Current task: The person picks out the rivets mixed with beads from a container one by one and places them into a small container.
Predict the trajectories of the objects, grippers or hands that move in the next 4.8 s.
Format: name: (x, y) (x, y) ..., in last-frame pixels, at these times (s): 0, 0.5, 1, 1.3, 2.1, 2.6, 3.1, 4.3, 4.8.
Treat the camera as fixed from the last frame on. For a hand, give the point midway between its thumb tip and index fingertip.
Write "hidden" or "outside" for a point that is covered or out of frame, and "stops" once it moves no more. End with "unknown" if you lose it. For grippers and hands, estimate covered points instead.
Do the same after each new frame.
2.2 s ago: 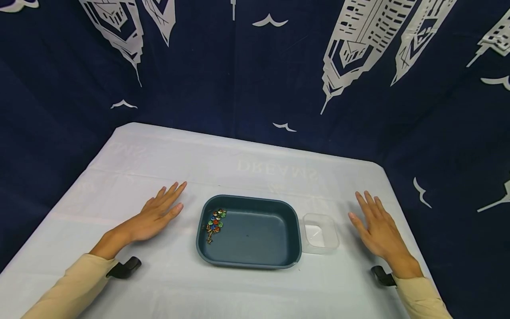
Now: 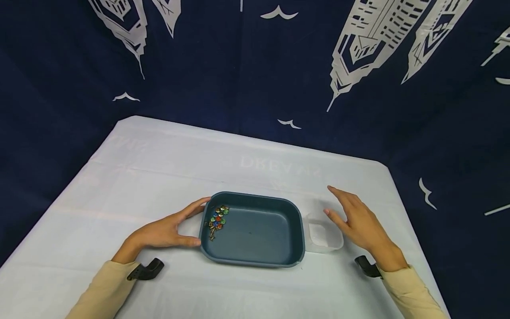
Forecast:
right hand: (332, 199) (321, 198) (305, 199) (302, 200) (272, 206) (254, 208) (242, 213) (234, 214) (233, 219)

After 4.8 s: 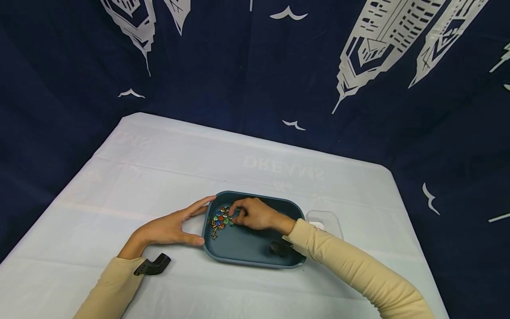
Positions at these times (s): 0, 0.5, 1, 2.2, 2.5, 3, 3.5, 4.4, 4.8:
small metal rivet: hidden hidden hidden (231, 221) (233, 221) (232, 222) (233, 216) (247, 205) (258, 200)
right hand: (236, 219) (236, 219) (237, 220) (237, 222) (238, 222) (237, 222) (238, 217) (253, 207) (264, 202)

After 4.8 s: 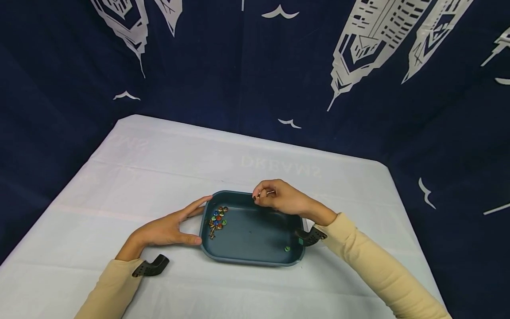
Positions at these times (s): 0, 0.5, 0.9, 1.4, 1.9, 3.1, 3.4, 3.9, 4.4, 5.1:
small metal rivet: (255, 198) (270, 196) (283, 196) (297, 196) (309, 202) (320, 209) (322, 212) hidden hidden hidden
right hand: (260, 201) (276, 199) (288, 199) (301, 200) (313, 205) (325, 213) (328, 215) (328, 214) (323, 210) (307, 204)

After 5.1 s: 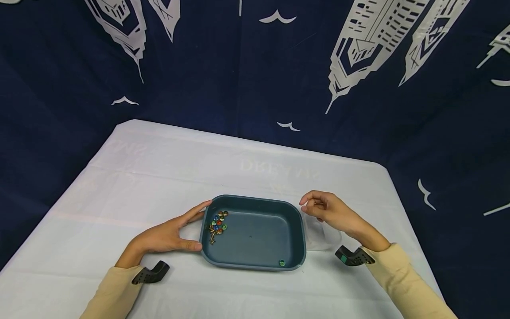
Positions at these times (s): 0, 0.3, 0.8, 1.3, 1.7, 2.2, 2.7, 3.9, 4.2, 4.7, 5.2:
right hand: (307, 207) (298, 206) (281, 209) (267, 217) (254, 223) (236, 230) (224, 240) (218, 243) stops

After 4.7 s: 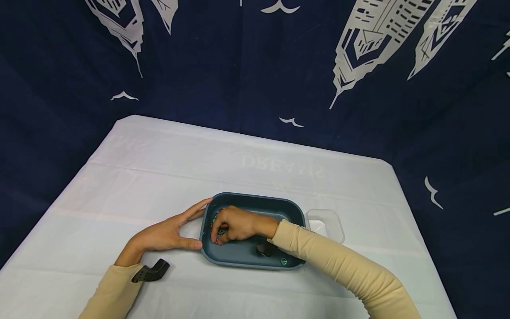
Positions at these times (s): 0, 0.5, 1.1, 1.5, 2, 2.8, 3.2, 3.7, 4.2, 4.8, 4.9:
small metal rivet: (215, 242) (215, 241) (216, 233) (222, 227) (234, 219) (258, 215) (272, 215) (286, 214) (301, 212) (312, 216) (313, 218)
right hand: (221, 244) (220, 243) (221, 233) (227, 227) (239, 220) (264, 216) (278, 217) (291, 217) (306, 214) (318, 217) (318, 218)

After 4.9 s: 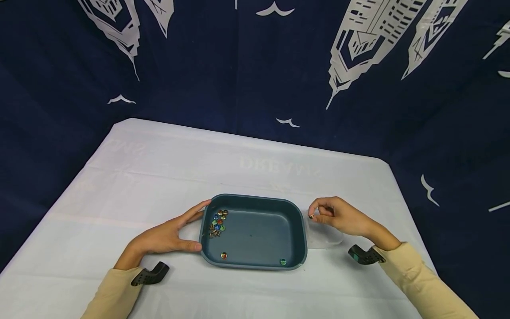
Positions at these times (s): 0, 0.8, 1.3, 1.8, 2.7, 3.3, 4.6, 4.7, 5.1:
right hand: (317, 218) (317, 219) (313, 216) (305, 214) (275, 215) (256, 221) (225, 233) stops

